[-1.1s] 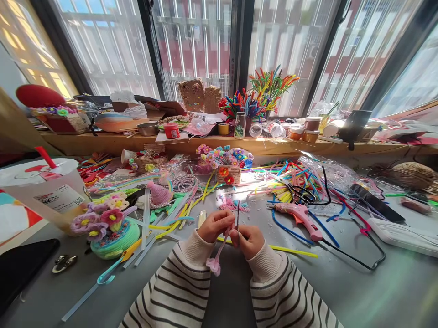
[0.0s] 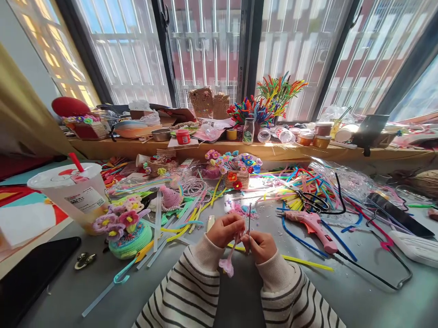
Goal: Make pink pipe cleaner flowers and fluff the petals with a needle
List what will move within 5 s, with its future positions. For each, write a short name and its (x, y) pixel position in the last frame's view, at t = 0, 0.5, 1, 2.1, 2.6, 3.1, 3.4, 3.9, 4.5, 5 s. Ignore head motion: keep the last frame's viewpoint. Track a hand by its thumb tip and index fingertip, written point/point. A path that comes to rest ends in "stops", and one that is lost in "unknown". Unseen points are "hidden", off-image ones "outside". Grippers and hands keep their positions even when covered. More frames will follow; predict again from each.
small scissors: (249, 228) (256, 222) (245, 231) (245, 229) stops
right hand: (241, 234)/(245, 255) (254, 229)/(248, 250) (242, 241)/(243, 262) (243, 240)/(242, 261) (243, 240)/(240, 261) (244, 238)/(244, 259) stops

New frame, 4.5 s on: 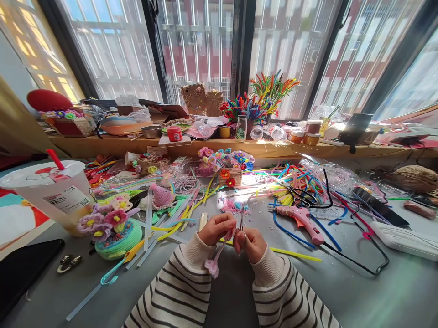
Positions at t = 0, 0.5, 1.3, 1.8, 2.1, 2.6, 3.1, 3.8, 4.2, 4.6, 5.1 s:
pink pipe cleaner flower: (215, 261) (215, 260) (215, 261) (216, 261) (215, 262) (216, 262) (216, 259) (214, 264) (214, 259) (214, 259) (224, 242)
left hand: (235, 222)/(230, 231) (234, 221)/(229, 231) (234, 221)/(228, 231) (234, 222)/(231, 230) (234, 219)/(233, 227) (235, 219)/(228, 225) (234, 220)/(232, 228) (235, 225)/(231, 231) (235, 222)/(232, 229) (234, 223)/(231, 229) (223, 209)/(226, 214)

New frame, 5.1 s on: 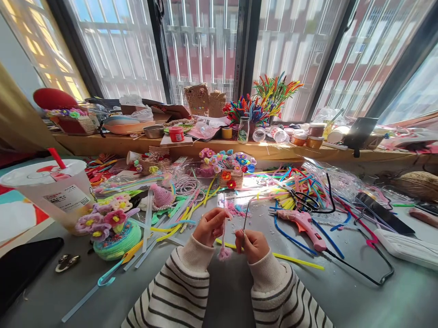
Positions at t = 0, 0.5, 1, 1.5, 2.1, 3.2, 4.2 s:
pink pipe cleaner flower: (224, 246) (223, 202) (219, 194) (213, 190) (213, 190) (210, 189) (214, 189)
small scissors: (244, 225) (254, 222) (250, 229) (237, 232) (227, 243) stops
left hand: (224, 212)/(226, 217) (222, 210)/(226, 206) (232, 214)/(221, 204) (223, 208)/(223, 210) (219, 206)/(221, 210) (217, 206)/(219, 211) (221, 210)/(223, 215)
right hand: (238, 229)/(239, 253) (243, 224)/(237, 233) (233, 232)/(230, 235) (227, 237)/(226, 250) (213, 261)/(231, 260) (218, 251)/(232, 259) (213, 263)/(230, 262)

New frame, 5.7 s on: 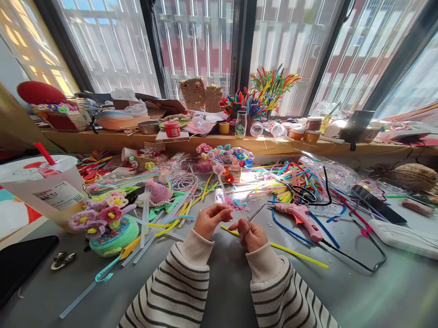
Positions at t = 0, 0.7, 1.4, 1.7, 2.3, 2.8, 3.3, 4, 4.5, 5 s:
pink pipe cleaner flower: (220, 178) (227, 176) (249, 187) (256, 192) (258, 186) (255, 188) (248, 184) (246, 179) (254, 189) (255, 188)
small scissors: (250, 220) (245, 223) (230, 230) (233, 231) (238, 228) stops
left hand: (231, 211)/(231, 213) (227, 210)/(227, 199) (230, 216)/(222, 208) (234, 219)/(223, 215) (235, 216)/(230, 216) (237, 218)/(233, 222) (236, 216)/(233, 221) (234, 216)/(231, 221) (236, 221)/(233, 225) (236, 218)/(232, 225)
right hand: (240, 217)/(229, 230) (232, 224)/(223, 234) (224, 246)/(222, 257) (225, 242)/(224, 255) (226, 234)/(234, 250) (230, 236)/(229, 255) (227, 235)/(233, 254) (227, 235)/(236, 257) (229, 236)/(236, 254) (228, 236)/(231, 255)

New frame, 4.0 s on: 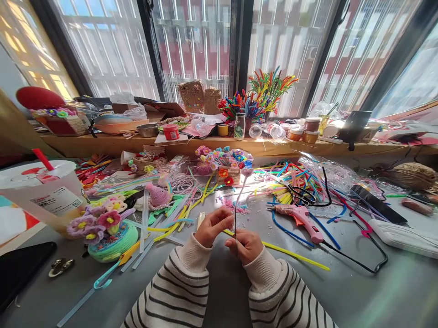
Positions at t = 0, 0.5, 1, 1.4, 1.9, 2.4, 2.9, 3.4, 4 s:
pink pipe cleaner flower: (245, 181) (254, 191) (254, 190) (241, 183) (246, 186) (250, 187) (244, 187) (249, 191) (249, 190)

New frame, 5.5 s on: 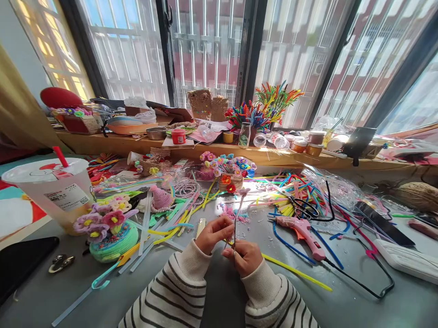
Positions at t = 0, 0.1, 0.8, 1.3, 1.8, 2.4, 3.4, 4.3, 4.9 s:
pink pipe cleaner flower: (242, 197) (241, 198) (249, 202) (245, 202) (245, 203) (246, 205) stops

